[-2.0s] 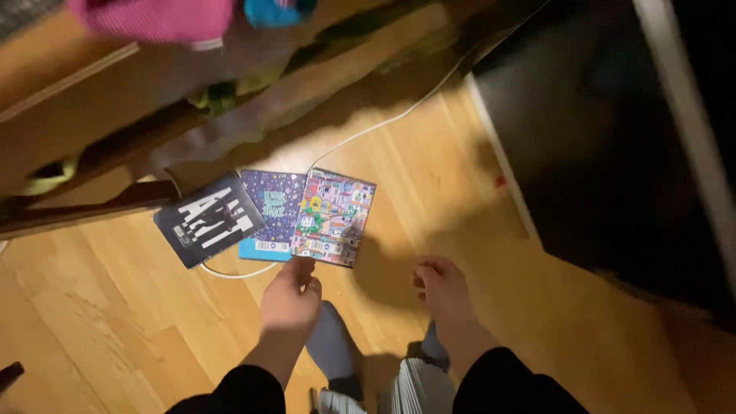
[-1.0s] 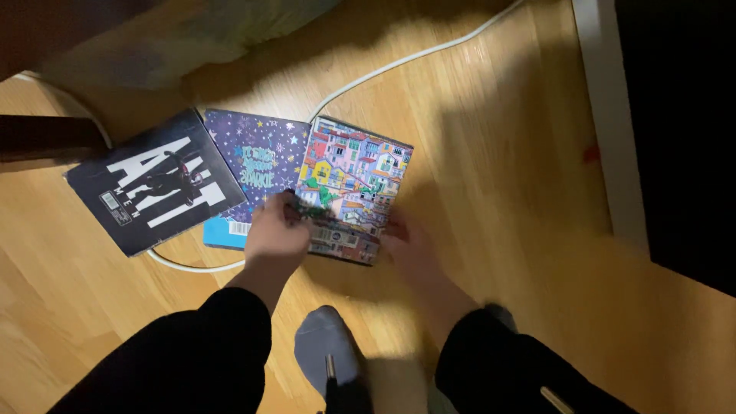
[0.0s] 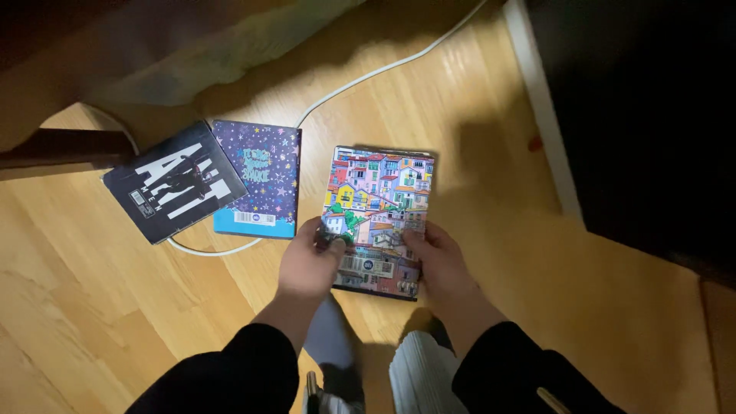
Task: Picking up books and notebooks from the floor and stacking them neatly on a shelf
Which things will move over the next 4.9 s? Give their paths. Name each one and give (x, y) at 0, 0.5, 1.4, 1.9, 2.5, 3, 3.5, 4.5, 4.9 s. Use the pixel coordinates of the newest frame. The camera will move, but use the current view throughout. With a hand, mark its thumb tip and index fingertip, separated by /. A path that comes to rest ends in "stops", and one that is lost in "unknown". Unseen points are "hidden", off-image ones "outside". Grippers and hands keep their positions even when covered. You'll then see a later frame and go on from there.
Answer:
bunch of notebooks with colorful houses and green floral covers: (376, 222) (417, 213) hidden hidden hidden hidden hidden hidden hidden
left hand: (348, 243)/(328, 223) (438, 233)/(437, 225) (554, 400)/(556, 260) unknown
right hand: (395, 232)/(401, 222) (410, 291)/(417, 288) outside unknown

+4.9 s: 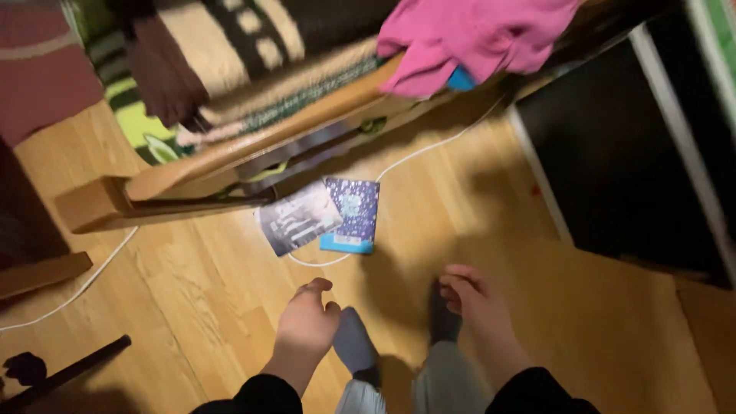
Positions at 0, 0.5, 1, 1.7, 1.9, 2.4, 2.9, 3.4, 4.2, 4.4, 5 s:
black Ant-Man notebook: (299, 216) (299, 216) (296, 210) (303, 213) (337, 219) (347, 226) (366, 243) (395, 276) (579, 339) (695, 351) outside
purple star-patterned notebook: (350, 215) (350, 215) (350, 215) (349, 213) (349, 202) (350, 203) (365, 219) (396, 243) (599, 267) (735, 259) outside
left hand: (328, 307)/(329, 287) (331, 281)/(327, 265) (303, 245)/(296, 216) (314, 242)/(320, 221) (351, 241)/(355, 225) (327, 224)/(315, 212) (343, 236)/(340, 238) (362, 268)/(370, 265) (488, 306)/(507, 302) (568, 301)/(594, 301) outside
right hand: (449, 280)/(444, 272) (406, 270)/(404, 265) (383, 242)/(383, 235) (367, 246)/(363, 246) (369, 236)/(370, 237) (362, 237)/(368, 237) (379, 243)/(380, 242) (420, 276)/(413, 269) (623, 340)/(588, 316) outside/(682, 318) outside

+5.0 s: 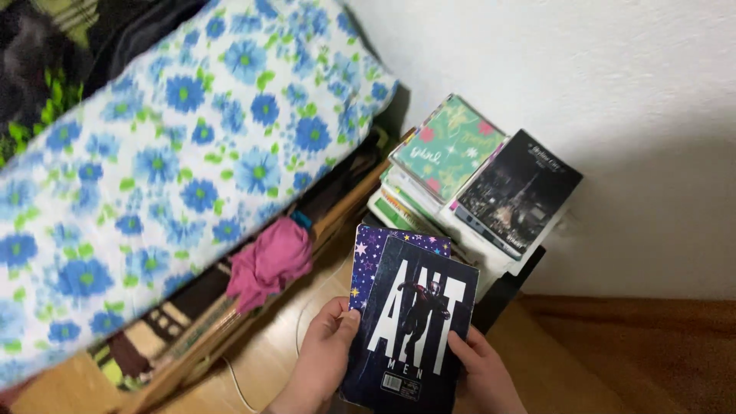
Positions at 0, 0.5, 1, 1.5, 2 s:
black Ant-Man notebook: (412, 325) (495, 278) (524, 206) stops
purple star-patterned notebook: (391, 287) (415, 240) (426, 187) (429, 170) (442, 169)
left hand: (356, 311)/(365, 314) (378, 224)/(394, 227) (398, 176)/(413, 170) (404, 153)/(420, 153) (413, 150)/(426, 149)
right hand: (450, 331)/(439, 319) (538, 281)/(522, 279) (555, 206)/(540, 206) (552, 228)/(566, 224) (516, 244)/(534, 242)

